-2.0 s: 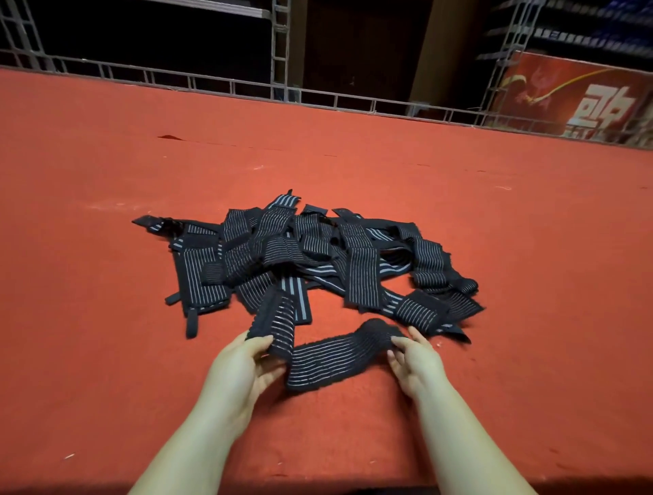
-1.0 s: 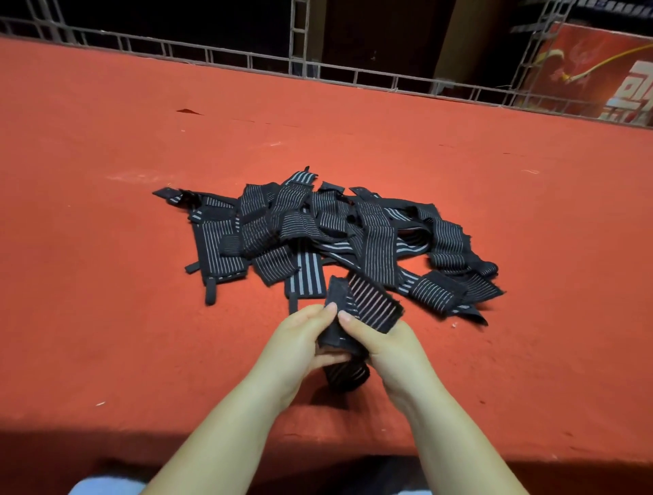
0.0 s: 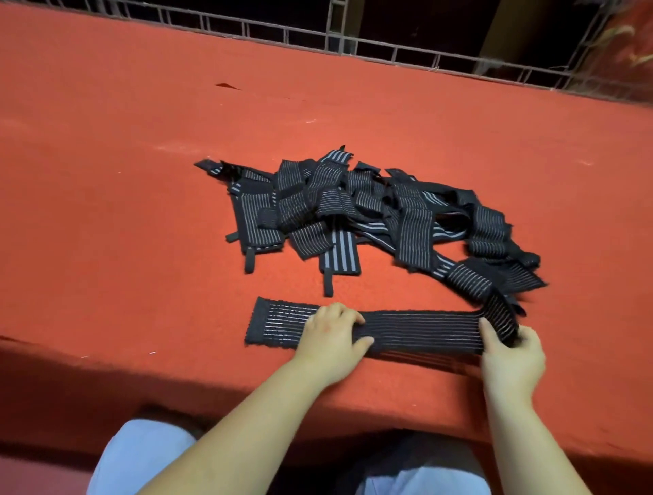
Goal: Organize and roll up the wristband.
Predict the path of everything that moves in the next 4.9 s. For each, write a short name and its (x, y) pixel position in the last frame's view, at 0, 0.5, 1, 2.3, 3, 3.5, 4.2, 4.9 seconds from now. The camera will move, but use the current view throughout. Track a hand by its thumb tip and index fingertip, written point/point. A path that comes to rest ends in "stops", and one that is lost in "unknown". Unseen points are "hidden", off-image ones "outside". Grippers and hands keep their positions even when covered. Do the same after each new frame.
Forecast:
black pinstriped wristband: (388, 331) (373, 337) (448, 359) stops
black pinstriped wristband with velcro patch: (488, 278) (488, 278) (491, 272) (397, 305) (405, 311) (418, 294) (369, 324) (385, 307)
left hand: (367, 329)/(358, 310) (437, 325)/(428, 309) (466, 283)/(455, 263) (385, 326)/(380, 314) (395, 298)/(366, 329) (319, 276)/(326, 295) (351, 278)/(340, 243) (279, 312)/(279, 300)
right hand: (486, 320)/(495, 329) (515, 351)/(522, 340) (485, 288)/(497, 283) (416, 285)/(409, 271) (414, 278)/(408, 268) (449, 281)/(447, 270) (379, 303)/(349, 311) (354, 306)/(362, 305)

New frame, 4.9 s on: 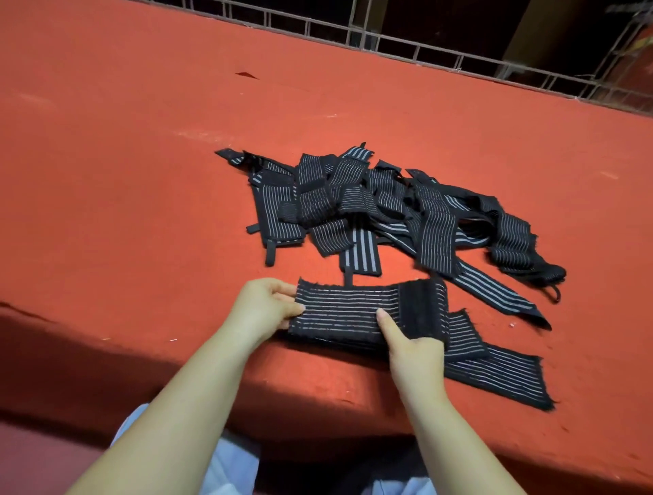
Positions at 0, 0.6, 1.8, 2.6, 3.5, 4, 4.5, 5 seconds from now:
black pinstriped wristband: (480, 369) (480, 369) (480, 369) (480, 369) (377, 417) (382, 409) (384, 402) (386, 389)
black pinstriped wristband with velcro patch: (413, 311) (392, 317) (393, 331) (404, 342) (371, 413) (378, 410) (378, 405) (379, 396)
left hand: (300, 307)/(301, 295) (290, 309)/(284, 310) (283, 306)/(276, 300) (401, 344)/(407, 324) (364, 296)/(363, 298) (373, 311)/(382, 302) (373, 318)/(384, 311) (373, 319)/(376, 294)
right hand: (379, 308)/(387, 307) (360, 315)/(375, 332) (467, 323)/(481, 336) (537, 383)/(565, 355) (376, 348)/(388, 339) (397, 303)/(387, 311) (400, 319)/(397, 311) (401, 318)/(401, 304)

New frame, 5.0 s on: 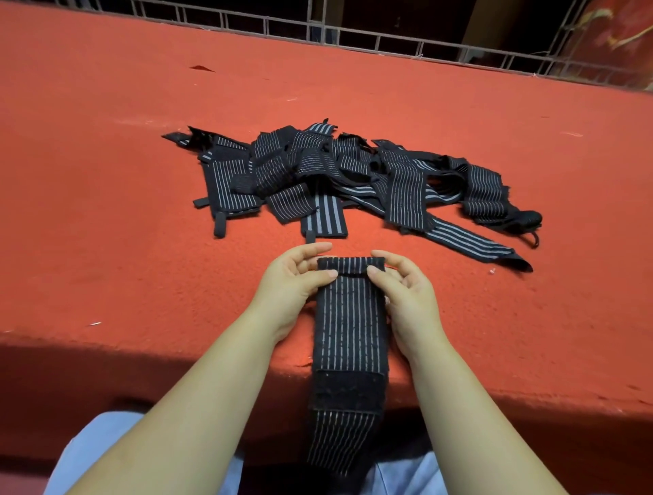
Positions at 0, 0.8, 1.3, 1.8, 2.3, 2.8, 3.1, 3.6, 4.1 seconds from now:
black pinstriped wristband: (351, 342) (354, 330) (355, 328) (352, 322) (353, 314) (350, 312) (353, 307) (357, 304) (359, 301)
black pinstriped wristband with velcro patch: (350, 357) (352, 346) (356, 343) (353, 330) (354, 322) (351, 322) (354, 317) stops
left hand: (336, 273)/(335, 244) (339, 266)/(338, 251) (336, 277)/(340, 261) (338, 276)/(337, 255) (346, 272)/(345, 247) (344, 283)/(340, 258) (347, 266)/(349, 263) (352, 277)/(357, 265) (350, 267)/(355, 256)
right hand: (366, 268)/(365, 253) (369, 268)/(370, 247) (375, 260)/(369, 249) (375, 254)/(358, 264) (370, 271)/(369, 254) (364, 263)/(356, 270) (369, 270)/(365, 266) (368, 270)/(368, 258) (371, 266)/(363, 258)

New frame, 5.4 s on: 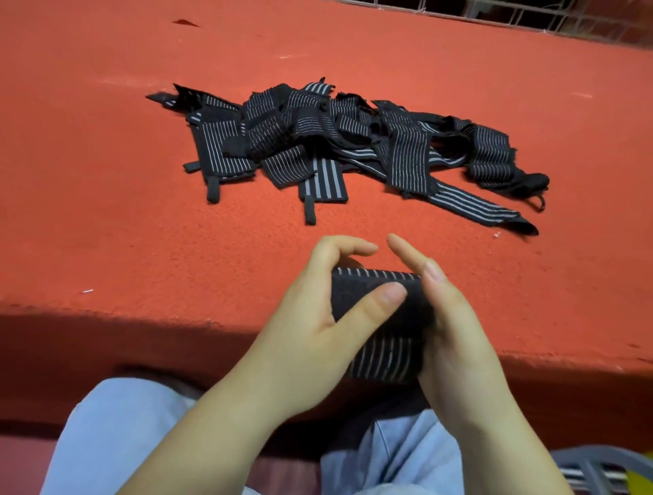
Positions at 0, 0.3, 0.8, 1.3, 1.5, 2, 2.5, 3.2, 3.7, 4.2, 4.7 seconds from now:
black pinstriped wristband: (381, 311) (373, 329) (356, 340) (361, 333) (358, 326) (352, 315) (361, 325) (365, 326) (366, 326) (360, 266) (406, 221)
black pinstriped wristband with velcro patch: (381, 318) (369, 361) (357, 367) (363, 355) (359, 347) (352, 317) (361, 325) (365, 326) (366, 326) (360, 266) (406, 221)
left hand: (394, 287)/(384, 247) (414, 319)/(390, 285) (371, 300)/(351, 296) (383, 321)/(371, 279) (361, 278)/(357, 297) (361, 269)/(347, 289) (377, 328)/(361, 308) (382, 321)/(369, 301) (397, 329)/(377, 313) (369, 268)/(354, 250) (405, 217)/(409, 212)
right hand: (423, 279)/(376, 236) (393, 266)/(352, 296) (374, 284)/(351, 307) (387, 274)/(352, 298) (369, 301)/(355, 272) (371, 292)/(353, 299) (381, 275)/(357, 313) (382, 286)/(365, 310) (383, 281)/(369, 315) (368, 279)/(343, 268) (417, 216)/(407, 218)

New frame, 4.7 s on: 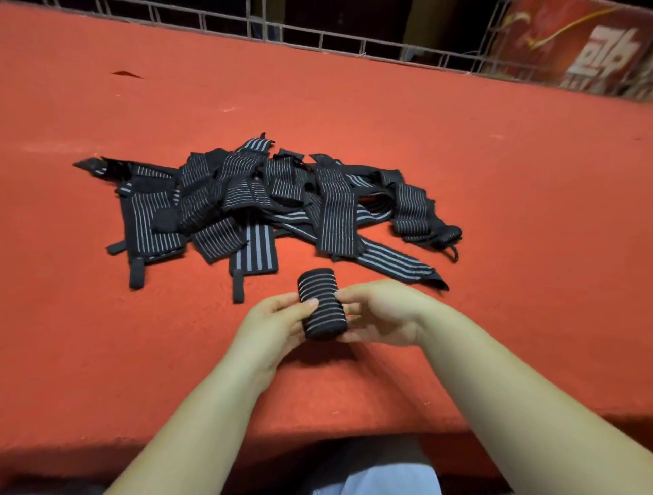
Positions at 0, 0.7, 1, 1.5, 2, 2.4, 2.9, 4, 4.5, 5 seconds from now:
black pinstriped wristband: (321, 303) (509, 313) (542, 334) (536, 322) stops
black pinstriped wristband with velcro patch: (321, 303) (509, 313) (542, 334) (536, 322) stops
black pinstriped wristband: (338, 211) (338, 211) (338, 211) (338, 211) (338, 211) (327, 205) (324, 240) (288, 340) (265, 362) (268, 361)
left hand: (317, 303)/(320, 299) (499, 311)/(495, 310) (529, 335)/(522, 327) (461, 289)/(462, 281) (334, 243)/(312, 235) (330, 227)/(330, 226) (325, 253)/(336, 244) unknown
right hand: (331, 298)/(320, 303) (513, 309)/(514, 312) (544, 330)/(549, 336) (488, 288)/(487, 279) (351, 242)/(355, 237) (335, 244)/(334, 240) (322, 199)/(315, 207) (243, 283)/(246, 283) (246, 360)/(254, 331) (283, 360)/(302, 344)

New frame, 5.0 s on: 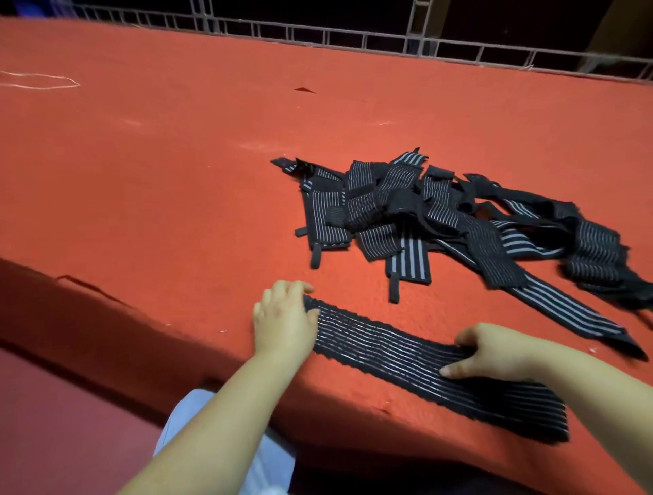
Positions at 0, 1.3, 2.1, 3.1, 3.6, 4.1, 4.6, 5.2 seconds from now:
black pinstriped wristband: (418, 365) (440, 370) stops
black pinstriped wristband: (487, 248) (496, 242) (511, 225) (585, 305) (557, 328) (401, 346) (361, 369) (369, 367)
left hand: (317, 302)/(310, 282) (475, 279)/(472, 274) (507, 245)/(513, 241) (577, 296)/(577, 288) (465, 262)/(472, 268) (355, 276)/(361, 264) (314, 294)/(316, 304) (295, 312)/(286, 317)
right hand: (435, 370)/(452, 362) (509, 271)/(528, 266) (523, 241)/(507, 244) (557, 256)/(549, 256) (503, 286)/(496, 290) (360, 253)/(348, 265) (323, 297)/(326, 303) (303, 313)/(312, 315)

